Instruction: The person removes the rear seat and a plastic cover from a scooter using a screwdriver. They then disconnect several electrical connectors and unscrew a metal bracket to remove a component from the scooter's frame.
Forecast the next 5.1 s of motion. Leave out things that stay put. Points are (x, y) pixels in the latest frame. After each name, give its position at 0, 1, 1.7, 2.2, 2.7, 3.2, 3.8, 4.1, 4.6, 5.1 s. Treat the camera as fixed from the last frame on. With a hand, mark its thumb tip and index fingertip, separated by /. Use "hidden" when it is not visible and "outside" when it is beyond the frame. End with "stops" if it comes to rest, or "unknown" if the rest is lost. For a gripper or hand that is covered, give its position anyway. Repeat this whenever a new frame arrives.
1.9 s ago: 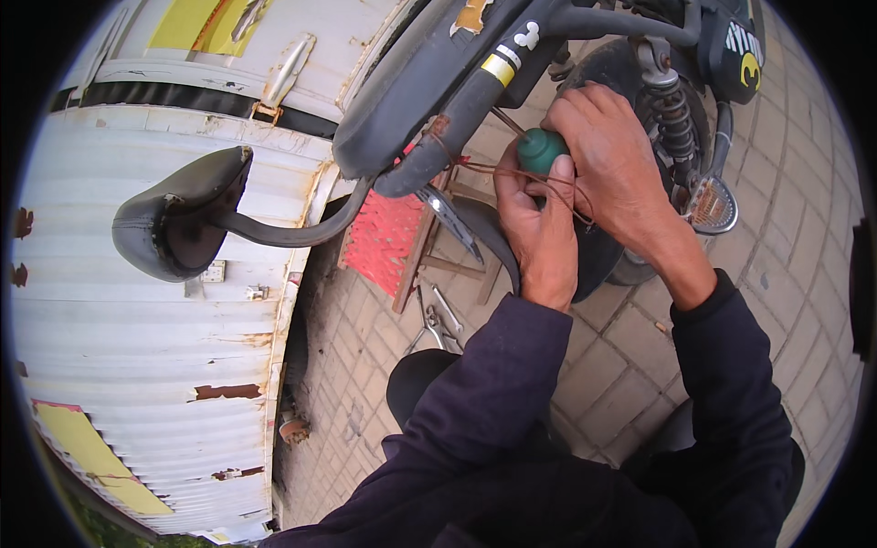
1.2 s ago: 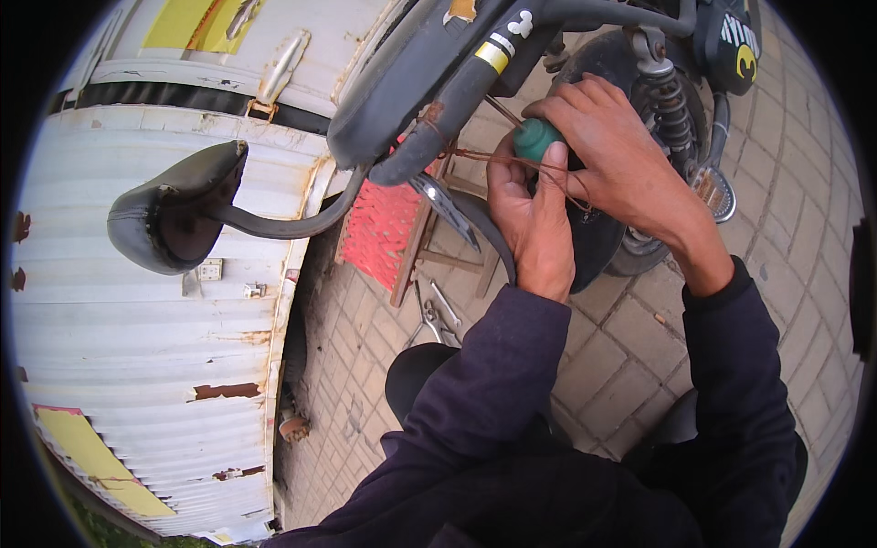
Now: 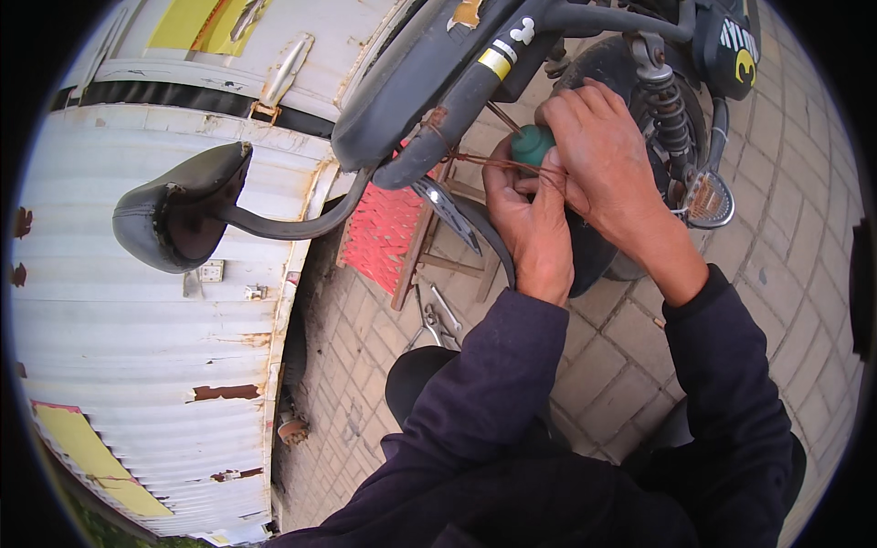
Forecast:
left hand: (558, 150)/(528, 134) (551, 144)/(520, 130) (551, 146)/(519, 130) (553, 147)/(507, 130) (540, 147)/(508, 132) (538, 147)/(511, 131) (546, 150)/(511, 136) (539, 145)/(515, 134) (544, 145)/(518, 132) (557, 149)/(520, 129)
right hand: (549, 151)/(542, 112) (555, 159)/(548, 127) (540, 161)/(540, 119) (539, 161)/(537, 122) (537, 162)/(545, 135) (540, 163)/(544, 132) (549, 159)/(545, 124) (548, 159)/(542, 123) (552, 156)/(549, 120) (560, 143)/(555, 111)

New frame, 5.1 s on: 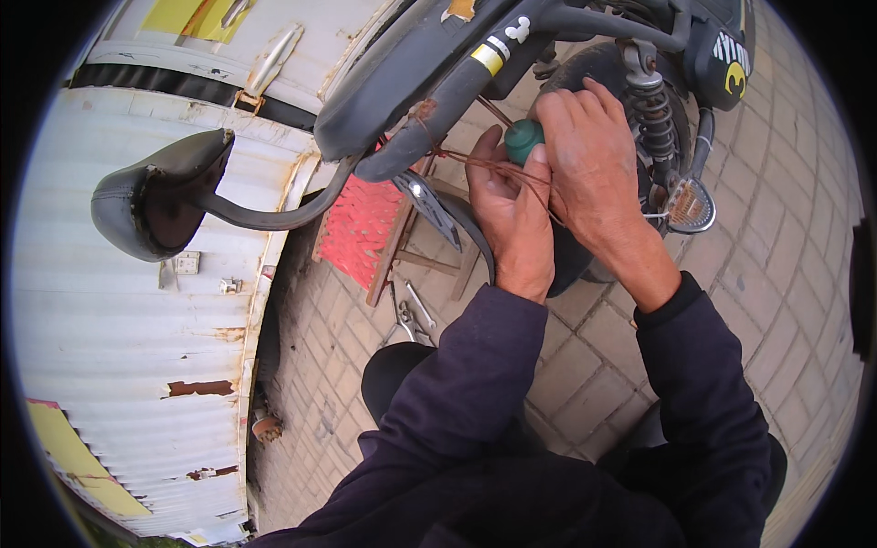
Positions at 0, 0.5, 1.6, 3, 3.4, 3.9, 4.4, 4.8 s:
left hand: (541, 149)/(505, 128) (540, 149)/(499, 128) (534, 151)/(500, 136) (406, 101)/(339, 67) (407, 101)/(351, 67) (406, 102)/(346, 67) (409, 103)/(347, 69) (410, 105)/(353, 72)
right hand: (545, 143)/(542, 112) (549, 154)/(546, 125) (545, 163)/(544, 128) (512, 176)/(519, 122) (526, 169)/(527, 129) (527, 185)/(529, 133) (522, 190)/(529, 130) (522, 185)/(512, 148)

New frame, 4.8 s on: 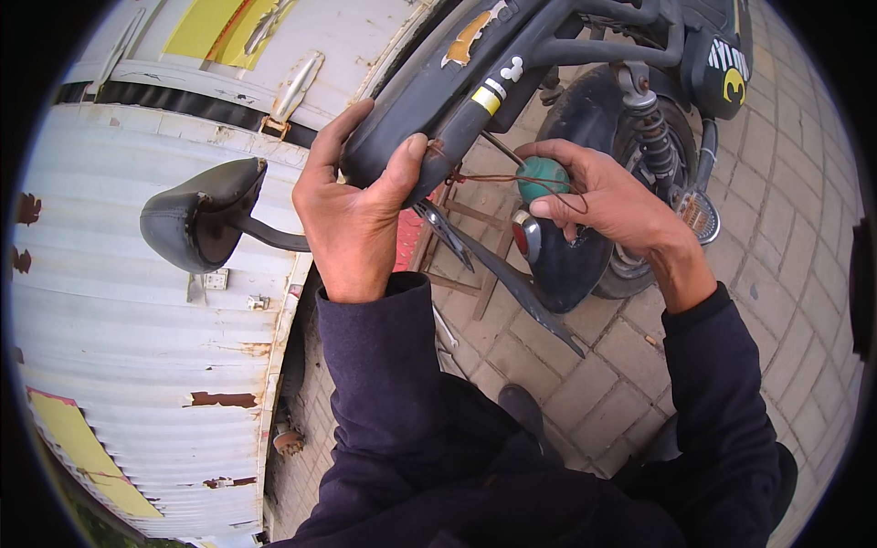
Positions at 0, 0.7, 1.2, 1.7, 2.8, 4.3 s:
green-handled screwdriver: (540, 178) (544, 173) (546, 176) (545, 177) (551, 190) (647, 139)
long black scooter seat cushion: (430, 75) (427, 70) (426, 66) (428, 64) (424, 78) (409, 76)
left hand: (424, 141)/(373, 110) (415, 130)/(363, 108) (408, 123)/(354, 100) (406, 123)/(346, 101) (425, 131)/(367, 109) (403, 116)/(340, 108)
right hand: (529, 208)/(521, 174) (530, 204)/(539, 156) (529, 207)/(539, 162) (528, 207)/(540, 163) (540, 217)/(546, 176) (622, 176)/(629, 122)

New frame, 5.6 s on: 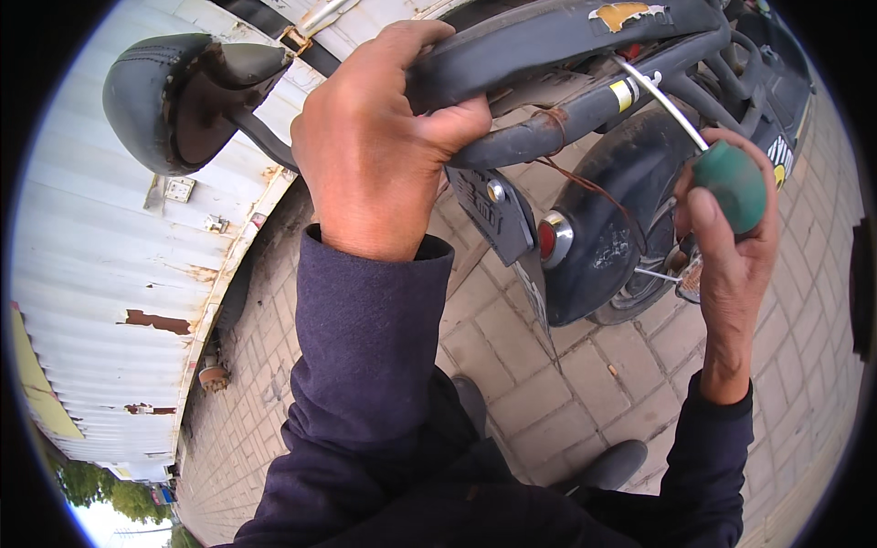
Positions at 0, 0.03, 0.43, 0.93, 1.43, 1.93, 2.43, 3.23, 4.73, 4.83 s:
green-handled screwdriver: (725, 177) (733, 172) (725, 205) (601, 181) (596, 155) (617, 166) (778, 189) (317, 291) hidden hidden
long black scooter seat cushion: (555, 34) (555, 35) (550, 35) (559, 34) (542, 43) (548, 52) (551, 51) (568, 46) (695, 53) (697, 39)
left hand: (448, 91)/(435, 40) (449, 91)/(436, 41) (464, 90)/(449, 34) (452, 92)/(441, 37) (436, 101)/(436, 41) (421, 107)/(429, 48) (431, 115)/(435, 46) (228, 233)/(306, 207) (413, 91)/(444, 93) (414, 88)/(445, 90)
right hand: (683, 168)/(696, 127) (690, 169)/(705, 128) (747, 197)/(695, 176) (615, 159)/(588, 162) (608, 130)/(583, 130) (621, 146)/(595, 144) (800, 163)/(751, 153) outside outside/(664, 25) outside/(659, 17)

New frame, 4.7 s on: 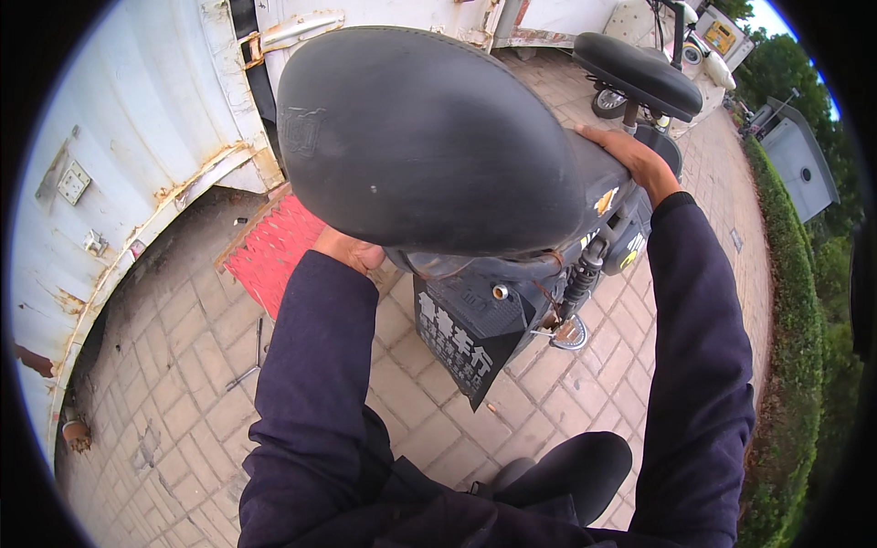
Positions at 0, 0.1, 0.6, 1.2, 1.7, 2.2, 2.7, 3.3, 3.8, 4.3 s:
green-handled screwdriver: hidden hidden hidden hidden (497, 447) (557, 376) (556, 340) (539, 391) (526, 424) (530, 458)
long black scooter seat cushion: (596, 178) (603, 169) (620, 98) (766, 229) (645, 348) (617, 346) (601, 356) (539, 413) (546, 426) (559, 434)
left hand: (377, 164)/(397, 172) (377, 160)/(396, 169) (374, 136)/(392, 148) (354, 168)/(375, 182) (535, 407)/(521, 397) (598, 349)/(586, 324) (573, 367)/(559, 341) (534, 410)/(525, 378) (527, 434)/(520, 409) (534, 465)/(521, 442)
right hand: (578, 124)/(578, 150) (580, 120)/(578, 144) (651, 72)/(634, 80) (810, 361)/(837, 328) (627, 443)/(629, 443) (585, 456)/(593, 451) (609, 434)/(620, 427) (558, 272)/(540, 264) (586, 350)/(581, 335) (617, 363)/(613, 356)

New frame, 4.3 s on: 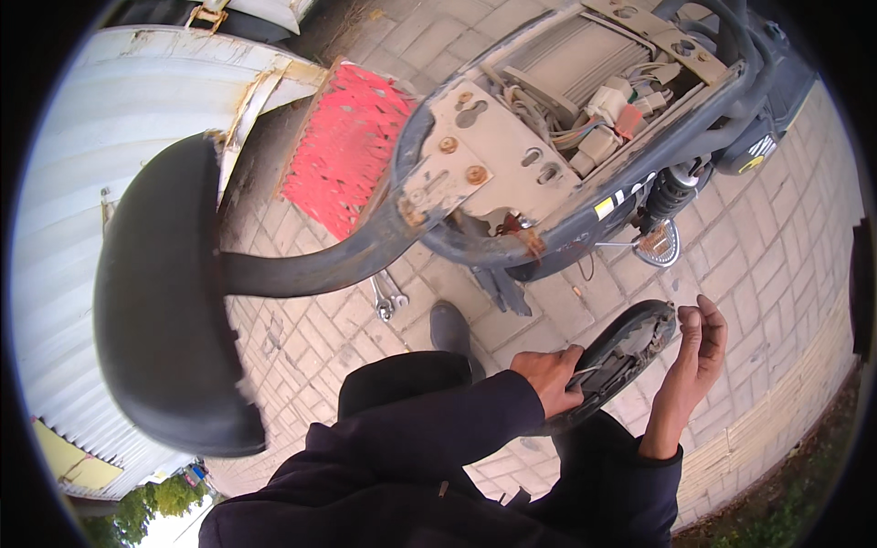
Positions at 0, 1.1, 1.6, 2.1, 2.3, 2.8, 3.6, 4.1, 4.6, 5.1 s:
green-handled screwdriver: (575, 379) (282, 434) (246, 403) (220, 365) (222, 368) (186, 317) (206, 220) (195, 213) (188, 210) (177, 172)
long black scooter seat cushion: (614, 363) (334, 429) (281, 360) (259, 336) (261, 339) (223, 271) (256, 183) (252, 185) (249, 184) (244, 150)
red woven folding stool: (347, 148) (347, 148) (347, 148) (345, 143) (346, 148) (345, 190) (313, 255) (302, 204) (315, 173) (297, 177)
left hand: (575, 389)/(574, 357) (306, 439)/(311, 431) (245, 368)/(251, 365) (230, 337)/(235, 334) (231, 341)/(237, 337) (192, 285)/(198, 279) (223, 189)/(231, 185) (214, 182)/(222, 176) (209, 182)/(219, 172) (205, 140)/(214, 134)
right hand: (692, 316)/(696, 301) (396, 435)/(414, 410) (395, 357)/(414, 357) (398, 206)/(419, 218) (410, 200)/(424, 203) (433, 233)/(448, 238) (364, 284)/(388, 278) (357, 260)/(380, 261) (358, 227)/(381, 233) (378, 275)/(395, 274)

